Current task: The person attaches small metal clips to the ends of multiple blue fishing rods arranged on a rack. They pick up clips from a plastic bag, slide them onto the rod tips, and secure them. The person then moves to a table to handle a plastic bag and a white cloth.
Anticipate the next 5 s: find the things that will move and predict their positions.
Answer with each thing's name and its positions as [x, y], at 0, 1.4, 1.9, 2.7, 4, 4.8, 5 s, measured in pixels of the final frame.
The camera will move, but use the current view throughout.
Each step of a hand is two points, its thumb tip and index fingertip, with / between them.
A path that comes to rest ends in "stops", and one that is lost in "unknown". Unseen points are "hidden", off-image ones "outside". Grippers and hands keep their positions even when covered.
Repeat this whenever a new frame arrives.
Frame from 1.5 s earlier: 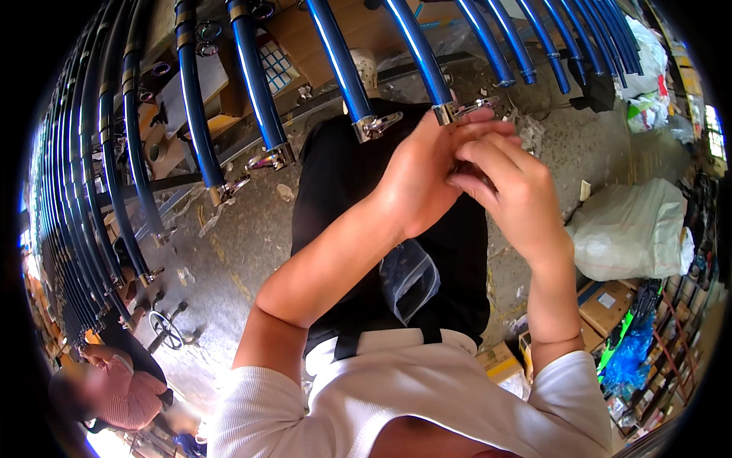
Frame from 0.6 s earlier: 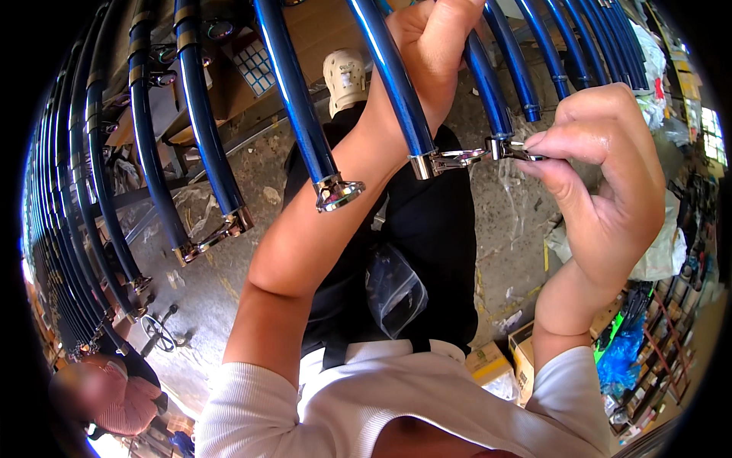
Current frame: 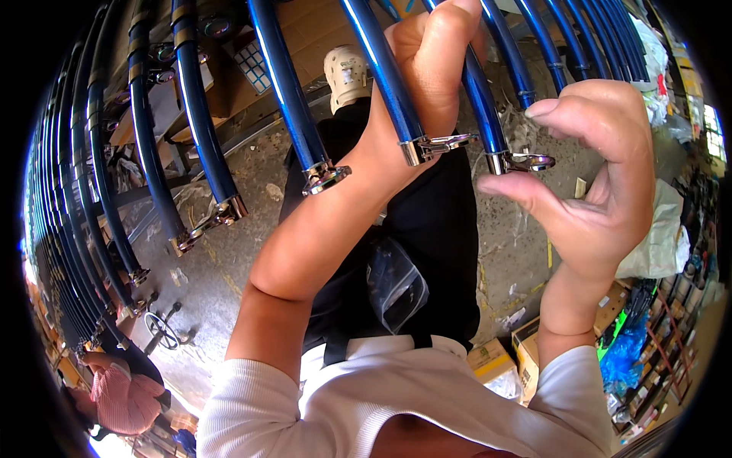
blue fishing rod: [480, 97] [489, 111] outside stops
metal ring clip: [517, 163] [514, 171] [503, 168] stops
clear plastic bag of clips: [397, 286] [397, 286] [397, 286] [383, 278] [368, 266] [458, 251] [470, 249]
left hand: outside/[478, 64] [466, 3]/[468, 92] [406, 55]/[436, 102] [387, 299]/[376, 272] [361, 281]/[352, 284] [438, 271]/[431, 274] [438, 268]/[432, 268]
right hand: [488, 187]/[545, 113] [546, 132]/[508, 215] [513, 191]/[491, 236] [393, 314]/[397, 310] [352, 298]/[376, 308] [442, 289]/[444, 284] [457, 288]/[457, 283]

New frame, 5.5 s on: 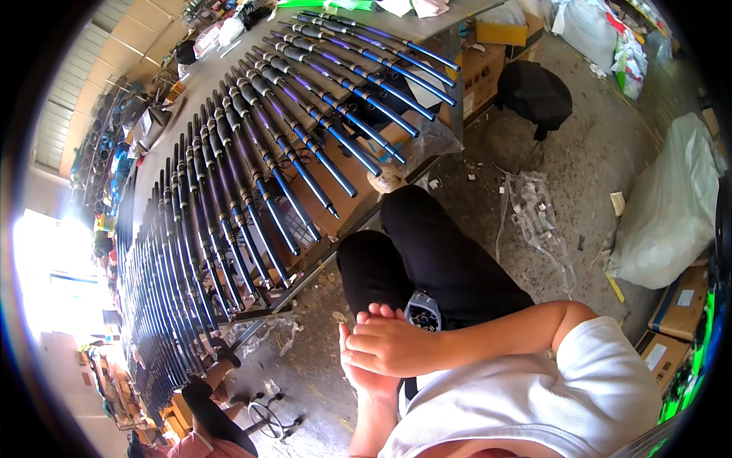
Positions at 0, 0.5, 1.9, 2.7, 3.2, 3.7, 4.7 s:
blue fishing rod: [276, 212] [276, 212] [276, 212] [284, 221] [289, 232] [296, 232] [287, 224]
metal ring clip: hidden hidden [392, 286] [326, 262] [328, 262] [321, 260] [311, 248]
left hand: [341, 329]/[360, 313] [359, 290]/[371, 284] [354, 253]/[365, 251] [279, 212]/[308, 203] [276, 209]/[320, 224] [290, 199]/[315, 225] [274, 205]/[315, 229]
right hand: [365, 357]/[348, 351] [373, 311]/[361, 299] [390, 289]/[385, 279] [326, 269]/[319, 260] [338, 272]/[329, 258] [328, 263]/[323, 252] [329, 273]/[311, 248]

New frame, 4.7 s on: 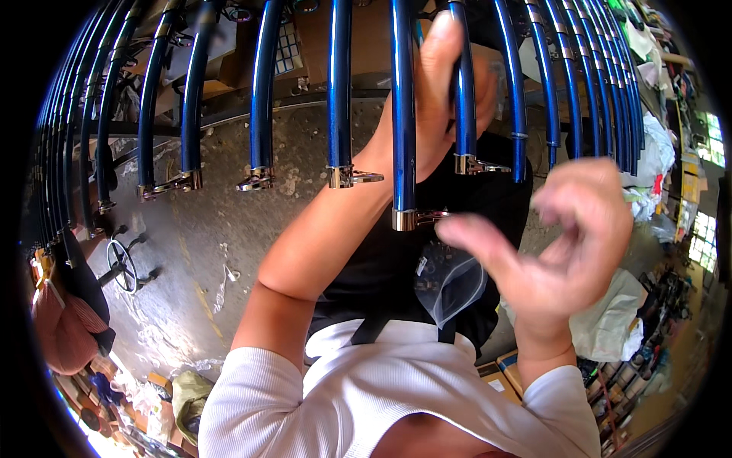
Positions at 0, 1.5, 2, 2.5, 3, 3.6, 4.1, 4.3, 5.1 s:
blue fishing rod: [463, 80] [450, 88] stops
blue fishing rod: [515, 92] [515, 92] [510, 116] [512, 126] [512, 137] [515, 137] [504, 102] [494, 102] [494, 102]
metal ring clip: hidden [513, 226] [523, 216] [512, 239] [518, 222] [524, 214] [514, 171] stops
handful of metal clips: hidden [474, 97] hidden hidden hidden hidden hidden [473, 160] hidden
left hand: [443, 18]/[456, 116] [470, 17]/[485, 87] [520, 68]/[491, 118] [526, 81]/[500, 129] [531, 88]/[504, 137] [534, 94]/[501, 142] [490, 46]/[488, 117] [462, 92]/[489, 148] [497, 76]/[520, 119]
right hand: [458, 221]/[527, 200] [504, 229]/[526, 220] [521, 223]/[546, 218] [506, 248]/[532, 242] [520, 226]/[545, 223] [506, 222]/[559, 201] [488, 207]/[550, 197] [476, 218]/[498, 197] [486, 237]/[499, 218]

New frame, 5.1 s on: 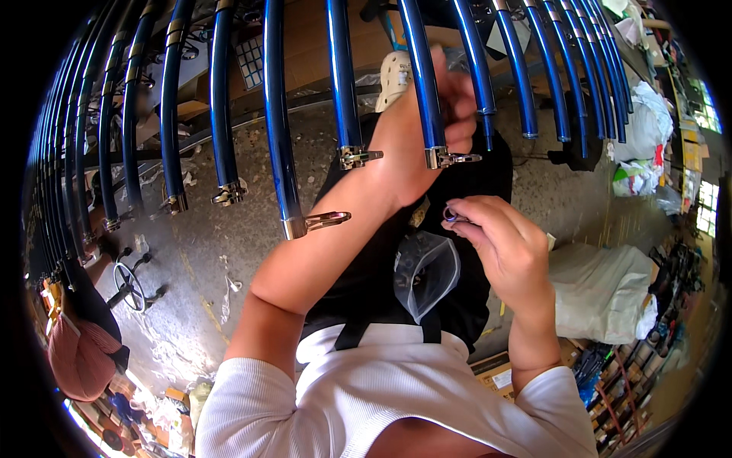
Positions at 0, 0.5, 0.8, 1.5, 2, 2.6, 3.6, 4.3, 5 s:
blue fishing rod: [478, 69] [482, 106] [481, 112] [485, 112] [487, 119] [460, 46] stops
blue fishing rod: [518, 71] [518, 71] [518, 71] [518, 71] [518, 71] [518, 71] [519, 90] [521, 92] [512, 51]
metal ring clip: [453, 215] [530, 256] [525, 236] [503, 204] [510, 196] [511, 170] stops
metal ring clip: hidden hidden hidden hidden hidden hidden [535, 155] [539, 150] [543, 143]
left hand: [431, 50]/[472, 93] [463, 42]/[499, 100] [463, 56]/[496, 121] [493, 42]/[477, 111] [493, 46]/[476, 116] [442, 90]/[485, 131] [526, 33]/[519, 91] [520, 43]/[509, 108] [425, 265]/[410, 232]
right hand: [453, 229]/[462, 207] [521, 242]/[517, 234] [514, 229]/[523, 217] [491, 212]/[528, 203] [490, 205]/[542, 181] [469, 202]/[493, 173] [536, 166]/[560, 155] [520, 159]/[576, 138] [468, 293]/[482, 290]

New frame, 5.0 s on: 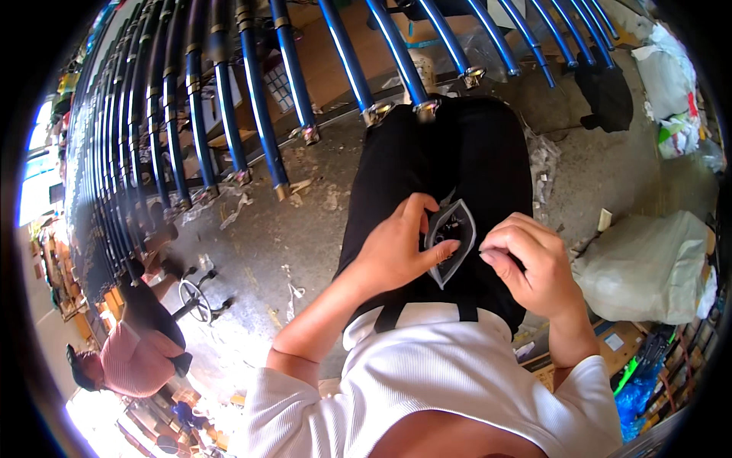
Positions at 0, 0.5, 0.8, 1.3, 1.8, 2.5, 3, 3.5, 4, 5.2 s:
clear plastic bag of clips: [450, 240] [418, 242] [401, 242] [439, 226] [496, 208] hidden hidden hidden [539, 210] [539, 210]
handful of metal clips: hidden hidden hidden hidden hidden [540, 238] [527, 187] [498, 179] [498, 172] [475, 85]
left hand: [449, 241]/[432, 211] [417, 264]/[409, 266] [404, 262]/[395, 263] [432, 243]/[426, 246] [497, 228]/[489, 234] [495, 178]/[532, 172] [483, 159]/[516, 153] [476, 151]/[500, 149] [480, 147]/[504, 151] [449, 65]/[477, 100]
right hand: [481, 258]/[495, 253] [414, 267]/[408, 246] [397, 277]/[399, 273] [428, 267]/[440, 270] [484, 234]/[485, 232] [529, 241]/[535, 228] [513, 206]/[509, 188] [506, 204]/[503, 179] [517, 208]/[511, 187] [576, 144]/[583, 115]

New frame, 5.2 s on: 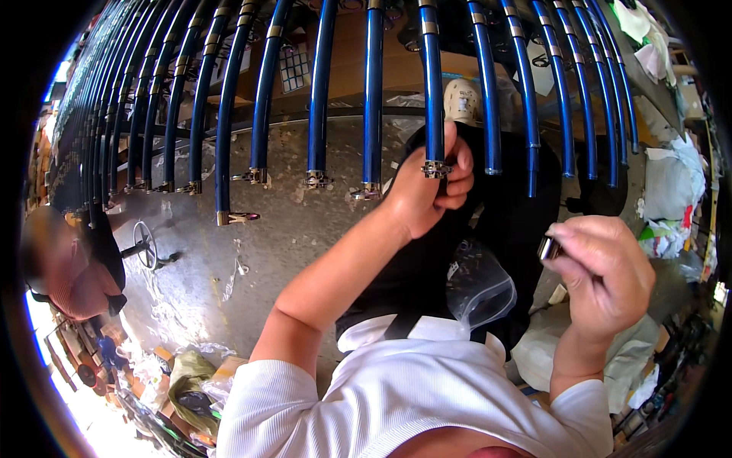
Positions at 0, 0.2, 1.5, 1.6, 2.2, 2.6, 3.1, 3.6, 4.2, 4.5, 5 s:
blue fishing rod: [489, 101] [489, 101] [493, 117] [496, 122] [485, 88] stops
blue fishing rod: [530, 105] [530, 105] [530, 105] [530, 105] [530, 105] [530, 105] [530, 105] [530, 105] [530, 100] [532, 127] [529, 129]
metal ring clip: [549, 247] [525, 216] [508, 200] [512, 202] [490, 170] stops
metal ring clip: hidden hidden hidden hidden hidden hidden hidden [505, 259] [542, 206] [519, 242] [529, 212]
handful of metal clips: [459, 151] [459, 132] hidden hidden hidden hidden [470, 206] hidden hidden hidden hidden
left hand: [444, 118]/[458, 164] [445, 68]/[468, 138] [504, 75]/[500, 141] [505, 77]/[503, 147] [456, 119]/[481, 154] [476, 173]/[488, 191] [460, 172]/[474, 188] [467, 114]/[478, 140] [516, 47]/[527, 108] [531, 77]/[525, 138] [533, 76]/[518, 138]
right hand: [532, 257]/[551, 235] [525, 235]/[554, 212] [505, 209]/[555, 178] [504, 206]/[558, 176] [465, 253]/[483, 233] [486, 230]/[483, 203] [485, 236]/[481, 213] [516, 255]/[525, 247] [554, 221]/[566, 212] [533, 250]/[544, 245] [547, 225]/[562, 216]

